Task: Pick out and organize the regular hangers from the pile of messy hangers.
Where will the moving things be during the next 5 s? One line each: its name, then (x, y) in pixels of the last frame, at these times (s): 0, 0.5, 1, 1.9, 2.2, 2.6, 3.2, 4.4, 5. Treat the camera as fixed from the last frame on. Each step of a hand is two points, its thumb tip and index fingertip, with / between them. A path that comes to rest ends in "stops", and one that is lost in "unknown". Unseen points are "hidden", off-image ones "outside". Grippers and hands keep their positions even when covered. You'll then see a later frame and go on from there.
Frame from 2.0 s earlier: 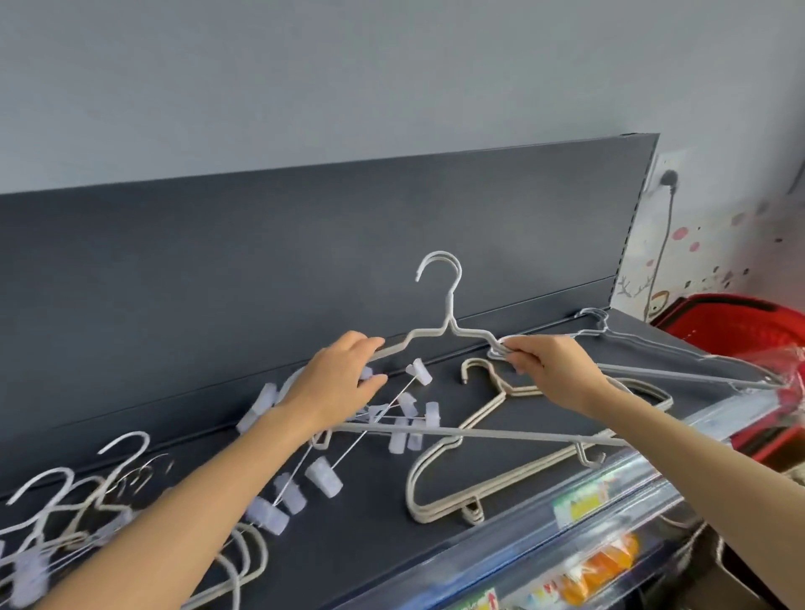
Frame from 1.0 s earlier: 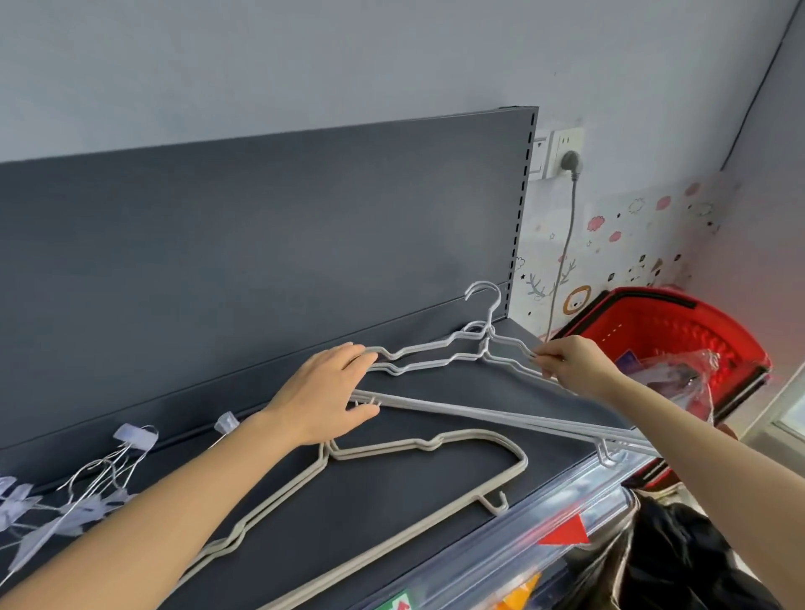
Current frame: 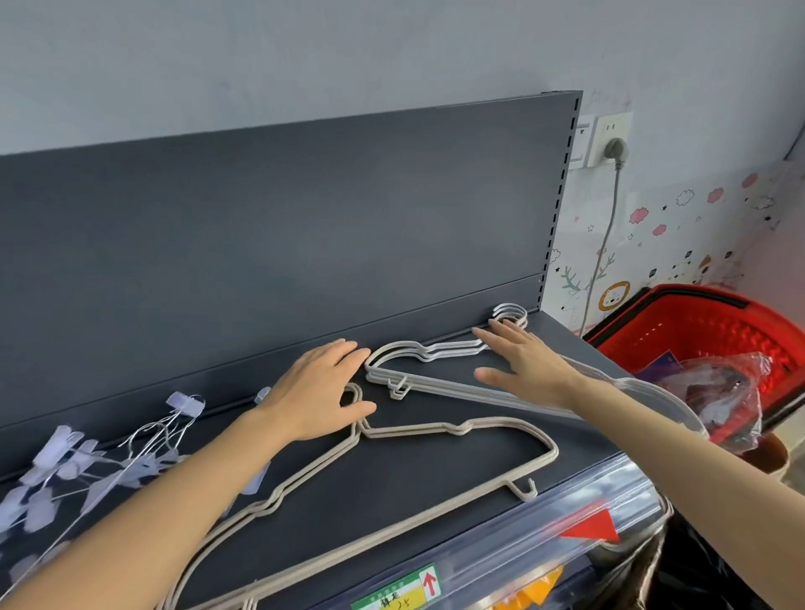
left hand: (378, 396)/(370, 337) (214, 471)/(205, 405) outside outside outside outside outside outside outside
right hand: (473, 371)/(473, 325) (316, 436)/(309, 398) (23, 547)/(36, 514) outside outside outside (1, 536)/outside (59, 511)/(52, 506) outside

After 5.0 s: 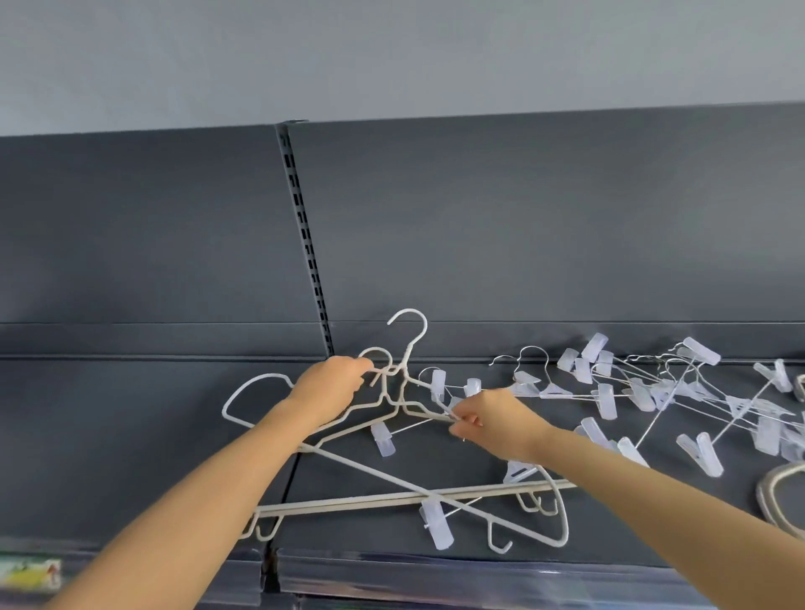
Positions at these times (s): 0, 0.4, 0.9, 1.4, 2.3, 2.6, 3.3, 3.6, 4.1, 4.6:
pair of white hangers: (390, 421) (395, 407) (391, 454) (385, 411) (434, 322) (434, 325) (456, 292) (492, 282) (566, 278) (606, 284)
beige hanger: (402, 455) (402, 455) (402, 455) (402, 455) (385, 434) (385, 430) (387, 389) (403, 388) (418, 383) (443, 406)
left hand: (338, 378)/(366, 372) (341, 368)/(345, 372) (338, 422)/(330, 432) (329, 375)/(322, 390) (336, 426)/(331, 417) (310, 408)/(318, 415) (318, 358)/(329, 373) (338, 356)/(356, 373) (350, 352)/(362, 370) (386, 371)/(404, 386)
right hand: (457, 422)/(478, 434) (466, 383)/(481, 402) (465, 428)/(471, 431) (471, 384)/(470, 401) (523, 365)/(508, 364) (522, 368)/(510, 368) (546, 350)/(537, 344) (589, 349)/(578, 337) (654, 382)/(629, 347) (656, 407)/(658, 377)

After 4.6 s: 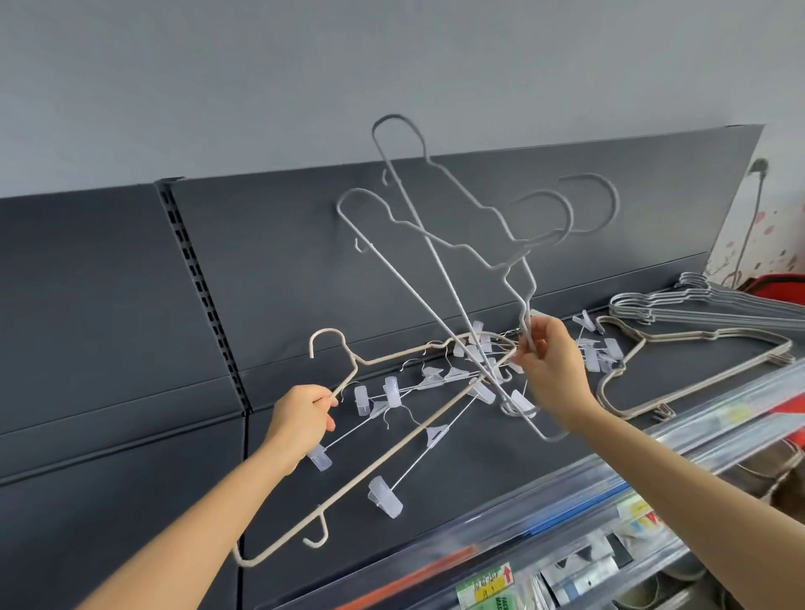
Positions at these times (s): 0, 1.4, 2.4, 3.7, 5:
pair of white hangers: (472, 277) (777, 221) (741, 266) (753, 292) hidden
beige hanger: (375, 413) (586, 360) (658, 370) stops
left hand: (318, 395)/(338, 403) (549, 339)/(562, 349) (628, 341)/(646, 351) (676, 278)/(661, 272) (683, 275)/(668, 253)
right hand: (525, 354)/(520, 331) outside outside (792, 285)/(785, 295) (780, 280)/(778, 279)

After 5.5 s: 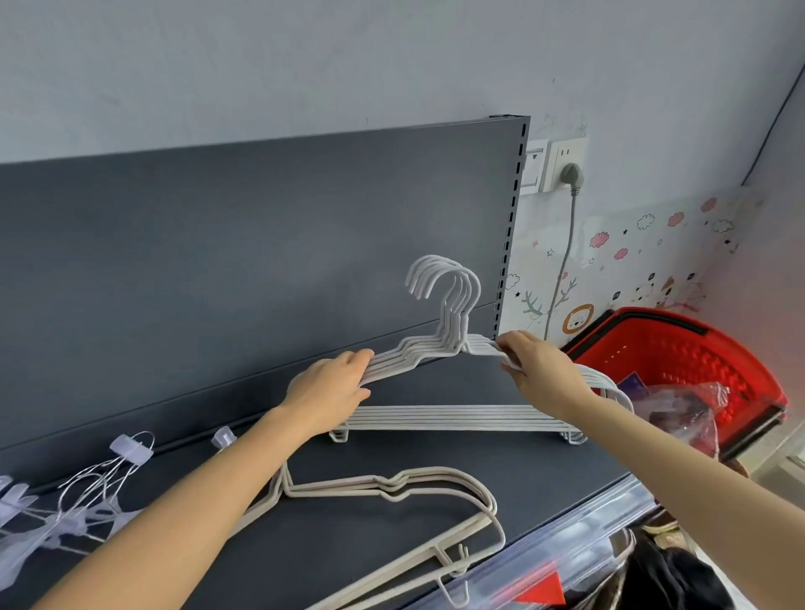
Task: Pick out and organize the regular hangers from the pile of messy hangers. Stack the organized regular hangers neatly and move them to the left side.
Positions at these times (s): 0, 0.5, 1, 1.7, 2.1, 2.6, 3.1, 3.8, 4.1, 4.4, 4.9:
stack of white hangers: (459, 380) (448, 385) (445, 384) (423, 343) (288, 403) outside hidden outside outside outside outside
left hand: (370, 386)/(370, 353) (395, 379)/(389, 348) (379, 368)/(388, 358) (332, 327)/(353, 325) (136, 433)/(165, 418) outside unknown
right hand: (502, 360)/(498, 351) (494, 370)/(487, 342) (504, 377)/(497, 352) (523, 325)/(508, 327) (394, 362)/(376, 370) outside unknown

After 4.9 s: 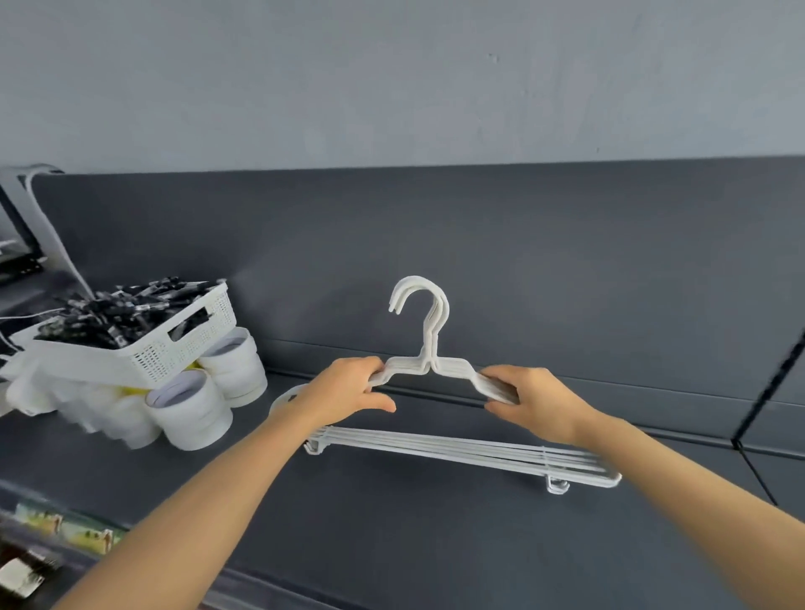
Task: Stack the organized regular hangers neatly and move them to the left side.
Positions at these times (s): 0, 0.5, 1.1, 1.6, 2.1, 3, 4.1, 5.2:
stack of white hangers: (431, 405) (400, 381) (399, 383) (398, 385) (403, 387) (402, 400) (388, 468) (346, 485)
left hand: (395, 404)/(365, 389) (354, 360)/(349, 359) (353, 364)/(354, 327) (362, 361)/(358, 322) (360, 357)/(363, 325) (337, 374)/(354, 368) (316, 451)/(319, 452) (279, 491)/(280, 484)
right hand: (486, 403)/(478, 388) (446, 375)/(444, 368) (443, 382)/(447, 340) (450, 384)/(441, 340) (469, 386)/(445, 344) (479, 389)/(452, 382) (461, 433)/(456, 440) (469, 414)/(467, 393)

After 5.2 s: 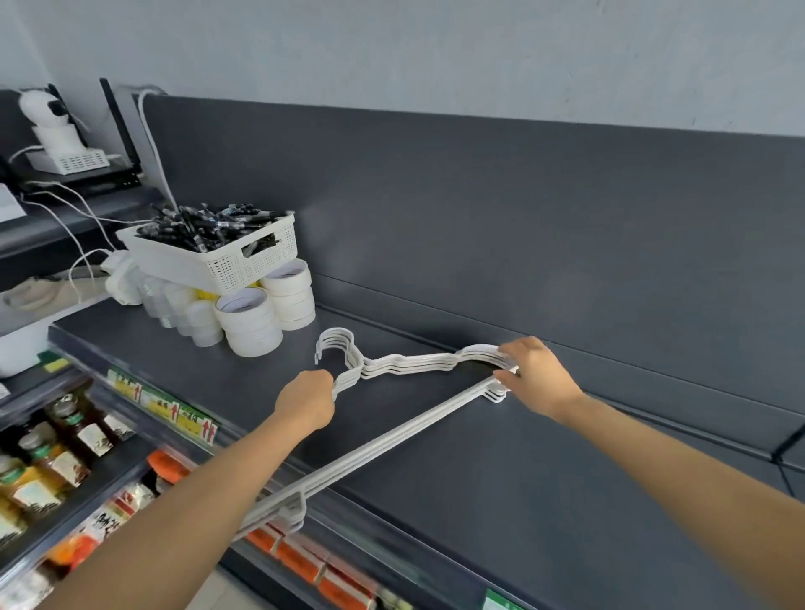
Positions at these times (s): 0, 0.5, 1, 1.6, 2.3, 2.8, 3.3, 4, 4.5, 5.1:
stack of white hangers: (375, 409) (369, 422) (364, 399) (383, 392) (397, 384) (401, 371) (394, 385) stops
left hand: (317, 400)/(318, 396) (307, 421)/(316, 415) (301, 408)/(309, 393) (327, 382)/(331, 381) (337, 366)/(342, 368) (337, 347)/(344, 352) (332, 367)/(338, 374) (354, 374)/(343, 373) (426, 364)/(413, 294) (745, 490)/(730, 399)
right hand: (499, 371)/(501, 353) (451, 405)/(460, 413) (440, 392)/(441, 406) (458, 408)/(459, 408) (464, 408)/(465, 410) (461, 411)/(462, 410) (458, 412)/(464, 417) (457, 418)/(452, 416) (498, 372)/(508, 335) outside

